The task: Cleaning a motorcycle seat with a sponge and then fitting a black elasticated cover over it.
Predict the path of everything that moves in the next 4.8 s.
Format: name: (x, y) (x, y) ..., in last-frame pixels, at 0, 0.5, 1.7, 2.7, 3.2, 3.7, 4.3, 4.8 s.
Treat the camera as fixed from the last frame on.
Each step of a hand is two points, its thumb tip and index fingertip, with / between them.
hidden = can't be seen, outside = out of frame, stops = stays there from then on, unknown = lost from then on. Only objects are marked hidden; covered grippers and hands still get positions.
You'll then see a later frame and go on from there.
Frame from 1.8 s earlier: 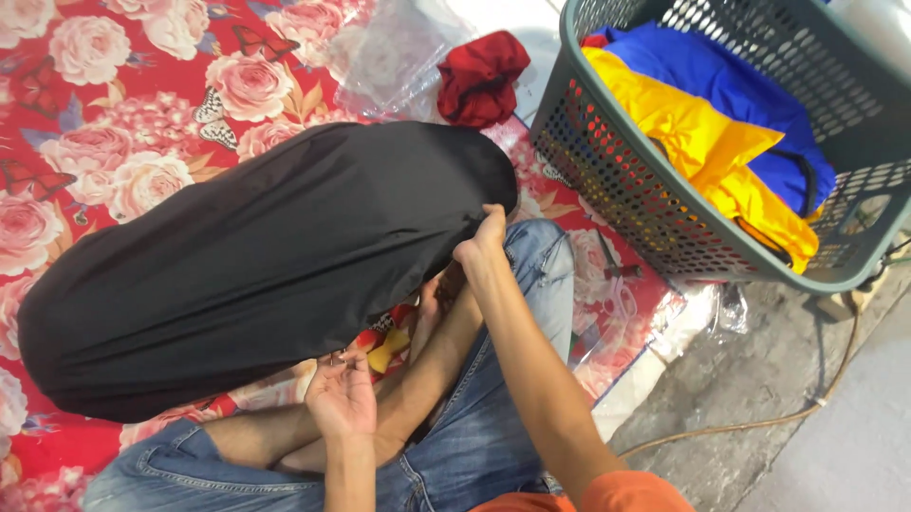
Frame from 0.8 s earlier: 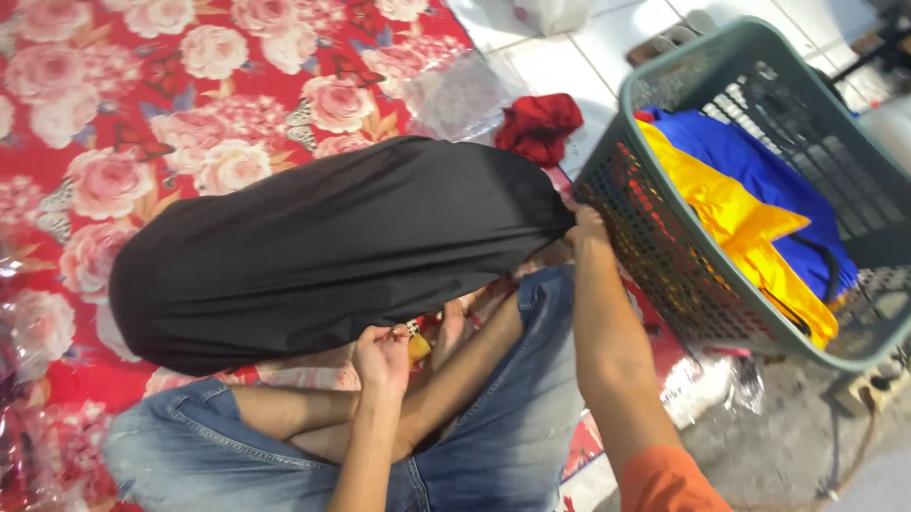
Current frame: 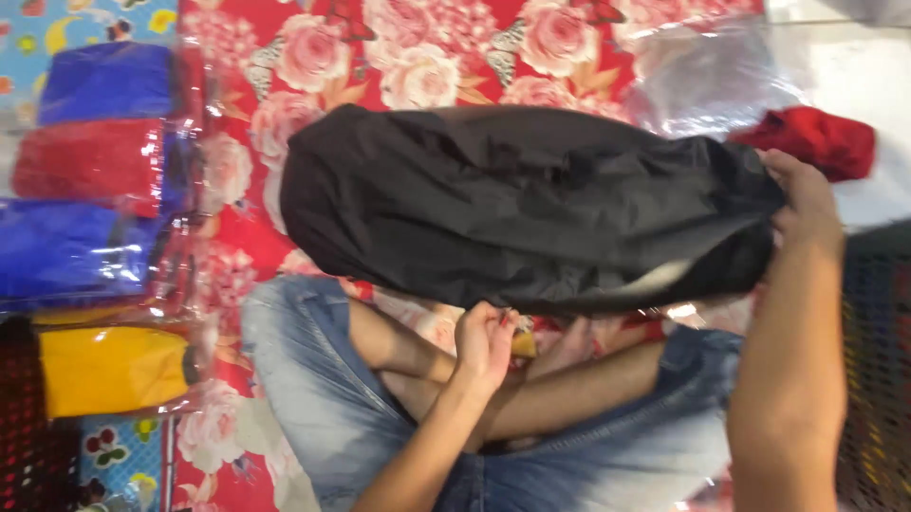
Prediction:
black elasticated seat cover: (527, 206) (496, 197) (442, 150) (398, 221) (457, 261) outside (513, 217) (504, 160)
left hand: (500, 313)/(490, 314) (325, 274)/(336, 284) (130, 143)/(115, 43) unknown
right hand: (759, 157)/(760, 158) (711, 158)/(717, 131) outside/(910, 144) outside outside/(884, 292) outside outside outside

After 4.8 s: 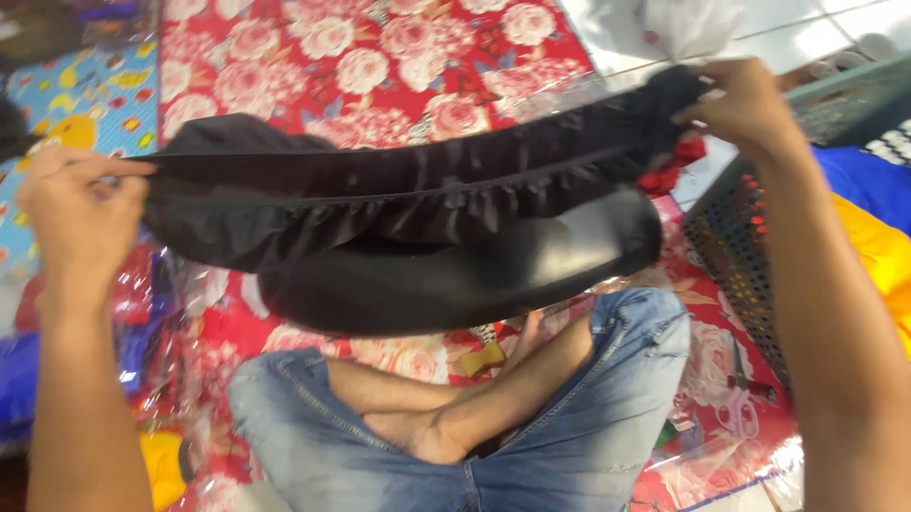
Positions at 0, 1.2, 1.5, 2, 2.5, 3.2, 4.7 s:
black elasticated seat cover: (413, 182) (443, 210) (440, 208) (450, 208) (472, 205) (482, 207) (481, 200)
left hand: (128, 178)/(144, 158) (274, 298)/(275, 298) (276, 301)/(267, 309) (265, 294)/(255, 291) (273, 302)/(262, 302) (282, 281)/(283, 289) (334, 249)/(328, 262)
right hand: (679, 121)/(675, 83) (640, 238)/(636, 230) (476, 247)/(470, 240) (481, 245)/(473, 244) stops

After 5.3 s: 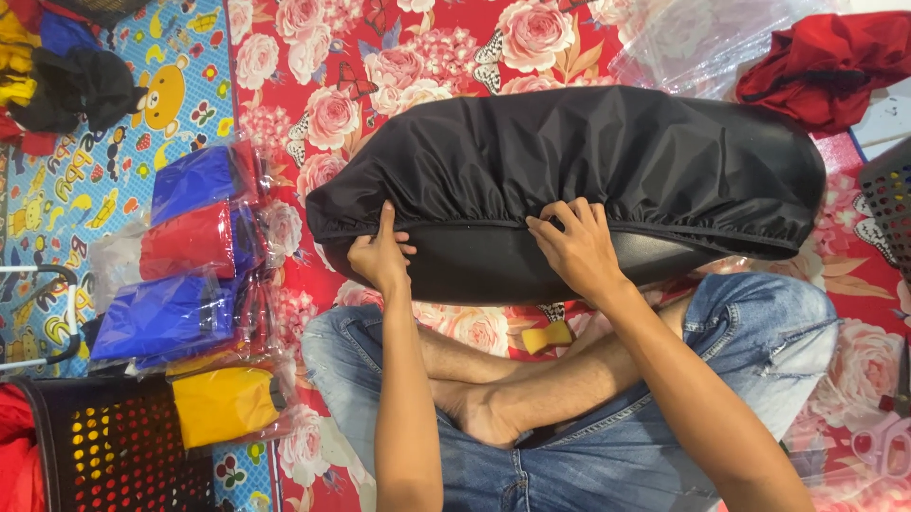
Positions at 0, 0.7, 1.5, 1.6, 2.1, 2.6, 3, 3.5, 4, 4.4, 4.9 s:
black elasticated seat cover: (548, 164) (553, 162) (547, 163) (546, 163) (542, 165) (506, 175) (448, 201) (461, 194) (459, 194) (460, 199) (469, 189)
left hand: (392, 208)/(390, 224) (395, 214)/(395, 222) (323, 242)/(326, 252) (315, 240)/(322, 246) (311, 257)/(308, 259) (288, 308)/(272, 309) (222, 312)/(201, 311) (248, 307)/(231, 310) (251, 313)/(236, 314) (258, 315)/(243, 316) (267, 315)/(253, 313)
right hand: (536, 228)/(534, 228) (539, 216)/(538, 218) (535, 230)/(534, 232) (533, 232)/(533, 233) (531, 233)/(535, 237) (513, 242)/(518, 244) (480, 251)/(478, 260) (712, 230)/(765, 193) (722, 224)/(740, 211) (726, 207)/(744, 215) (726, 208)/(753, 190)

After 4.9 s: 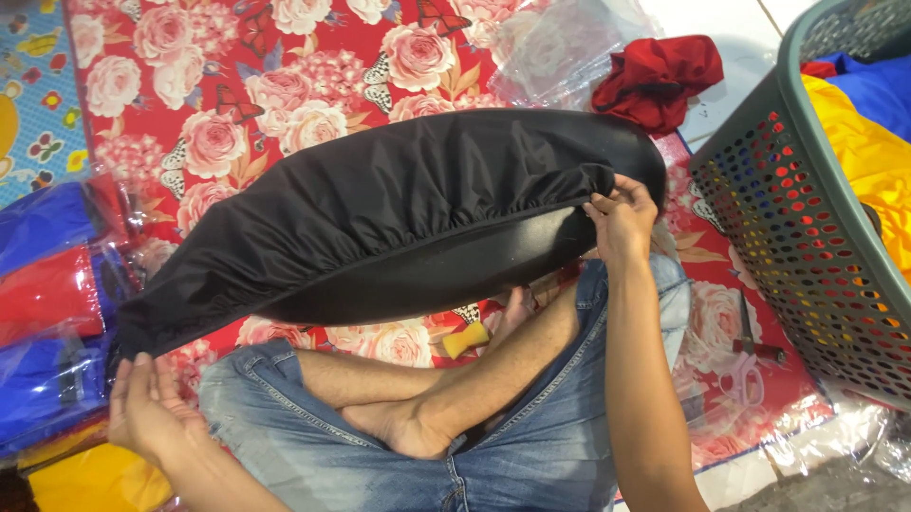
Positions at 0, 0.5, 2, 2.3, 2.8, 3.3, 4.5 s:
black elasticated seat cover: (367, 199) (352, 204) (356, 198) (384, 190) (381, 200) (373, 213) (405, 195)
left hand: (147, 361)/(128, 363) (152, 352)/(137, 357) (180, 341)/(169, 343) (176, 343)/(162, 345) (163, 353)/(139, 351) (155, 348)/(133, 352) (122, 343)/(101, 358)
right hand: (596, 198)/(613, 180) (486, 232)/(467, 222) (392, 254)/(385, 254) (397, 253)/(388, 253) (403, 248)/(396, 248) (616, 168)/(649, 169) (421, 260)/(406, 245)

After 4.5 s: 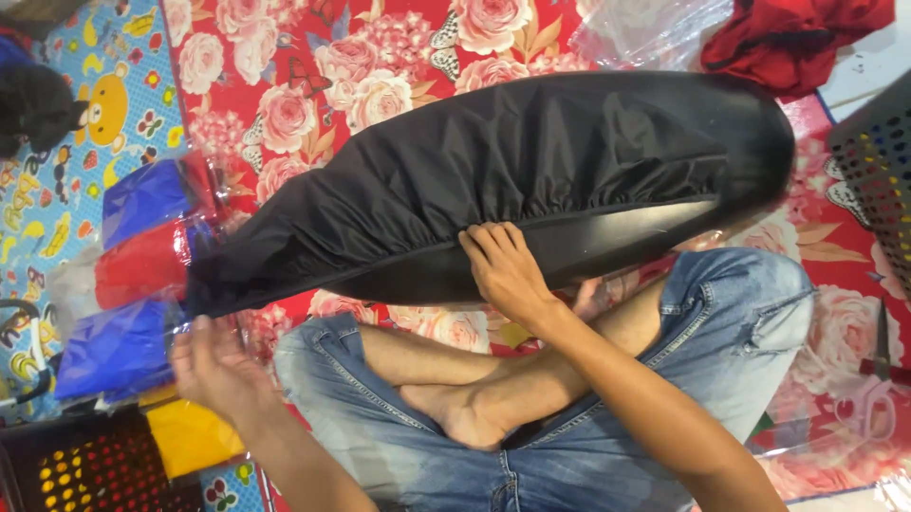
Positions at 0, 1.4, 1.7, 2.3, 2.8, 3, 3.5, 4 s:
black elasticated seat cover: (463, 178) (585, 124) (571, 136) (541, 143) (537, 143) (541, 142) (422, 154) (432, 173)
left hand: (203, 318)/(187, 330) (560, 191)/(566, 173) (472, 237)/(453, 219) (445, 234)/(448, 234) (450, 236)/(450, 234) (444, 234)/(445, 231) (339, 234)/(332, 241) (445, 266)/(459, 264)
right hand: (476, 249)/(461, 232) (532, 262)/(537, 258) (751, 156)/(777, 147) (699, 191)/(722, 179) (689, 195)/(706, 179) (691, 197)/(708, 180) (534, 233)/(556, 233) (504, 297)/(522, 298)

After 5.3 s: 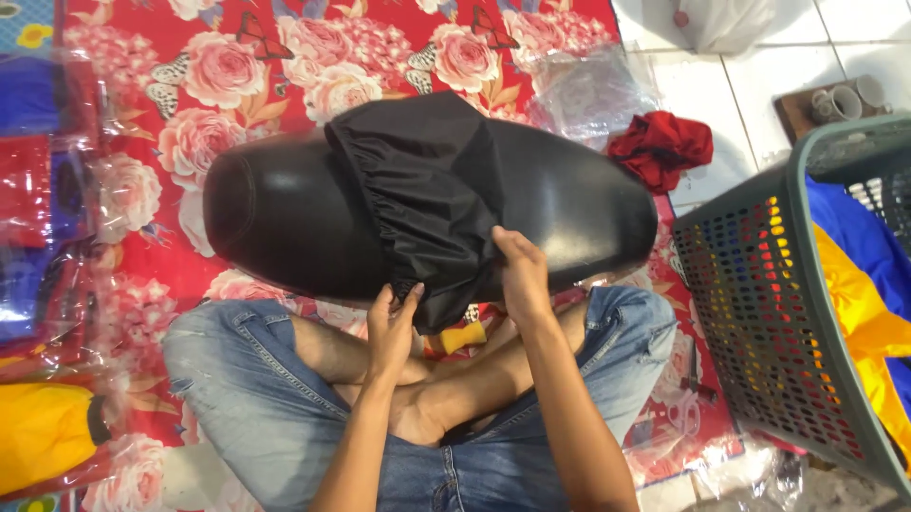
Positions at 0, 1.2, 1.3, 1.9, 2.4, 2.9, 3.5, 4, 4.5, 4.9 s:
black elasticated seat cover: (427, 199) (436, 196) (436, 198) (439, 200) (433, 203) (439, 206) (467, 206) (455, 202) (457, 209) (451, 202)
left hand: (420, 285)/(417, 285) (453, 294)/(422, 292) (455, 294)/(420, 292) (453, 293)/(416, 295) (451, 297)/(432, 289) (444, 294)/(429, 289) (451, 300)/(431, 303) (434, 298)/(427, 296) (445, 317)/(434, 309) (447, 314)/(436, 305)
right hand: (500, 229)/(494, 235) (501, 196)/(513, 201) (505, 175)/(510, 188) (495, 97)/(491, 116) (438, 90)/(452, 70) (367, 108)/(360, 110) (388, 124)/(389, 99) (389, 115)/(384, 109) (377, 157)/(374, 123) (397, 187)/(391, 153)

